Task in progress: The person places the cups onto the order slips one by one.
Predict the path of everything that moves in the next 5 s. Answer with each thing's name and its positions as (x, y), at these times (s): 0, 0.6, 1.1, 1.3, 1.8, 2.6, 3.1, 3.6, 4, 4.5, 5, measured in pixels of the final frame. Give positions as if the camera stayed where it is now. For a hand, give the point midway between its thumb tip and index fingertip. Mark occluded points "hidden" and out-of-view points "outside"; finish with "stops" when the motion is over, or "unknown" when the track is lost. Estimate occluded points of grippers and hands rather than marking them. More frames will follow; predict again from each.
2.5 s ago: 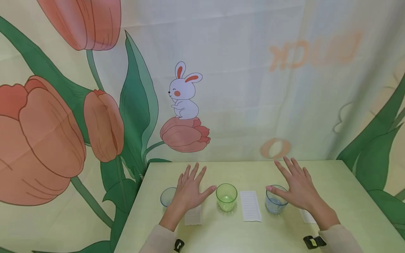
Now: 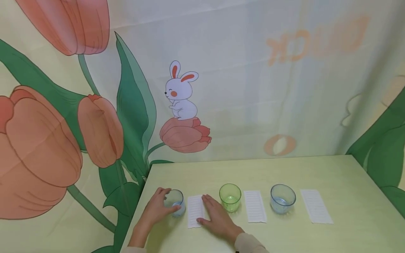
small blue glass cup: (175, 202) (174, 202) (174, 203) (174, 203) (175, 202) (175, 202) (175, 202) (176, 202) (180, 199) (191, 199) (192, 200)
left hand: (178, 193) (178, 192) (178, 192) (178, 192) (179, 191) (179, 192) (180, 193) (179, 192) (183, 189) (193, 190) (194, 191)

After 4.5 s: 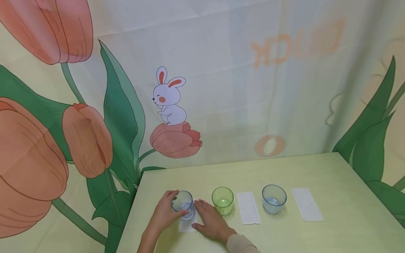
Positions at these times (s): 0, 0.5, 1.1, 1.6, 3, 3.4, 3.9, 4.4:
left hand: (185, 195) (187, 196) (186, 195) (187, 194) (209, 180) (217, 184) (223, 189) (223, 189)
right hand: (194, 206) (194, 206) (194, 206) (196, 206) (242, 182) (242, 188) (236, 198) (237, 202)

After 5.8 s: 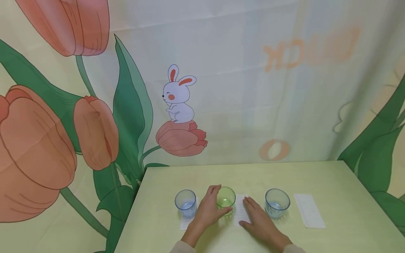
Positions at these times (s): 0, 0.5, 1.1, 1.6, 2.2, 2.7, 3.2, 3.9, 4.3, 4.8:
green glass cup: (226, 200) (233, 198) (239, 200) stops
white paper order slip: (242, 210) (239, 215) (241, 217) (240, 218) stops
left hand: (225, 190) (231, 189) (237, 191) (236, 192) (235, 192) (236, 191) (236, 192) (234, 189) (228, 185) unknown
right hand: (238, 203) (237, 202) (238, 201) (238, 201) (238, 201) (238, 201) (238, 201) (239, 197) (242, 188) (249, 182)

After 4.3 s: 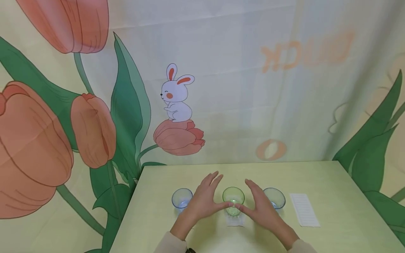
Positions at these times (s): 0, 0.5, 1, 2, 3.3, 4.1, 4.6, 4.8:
white paper order slip: (304, 209) (304, 209) (304, 209) (304, 209) (300, 208) (290, 206) (288, 209) (286, 212)
right hand: (238, 186) (246, 181) (260, 178) (290, 186) (297, 204) (285, 203) (281, 203) (278, 203)

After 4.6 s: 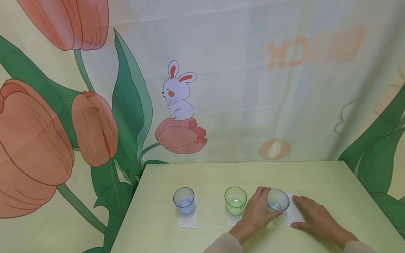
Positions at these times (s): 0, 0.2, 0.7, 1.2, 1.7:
left hand: (271, 194) (274, 193) (276, 193) (278, 193) (279, 194)

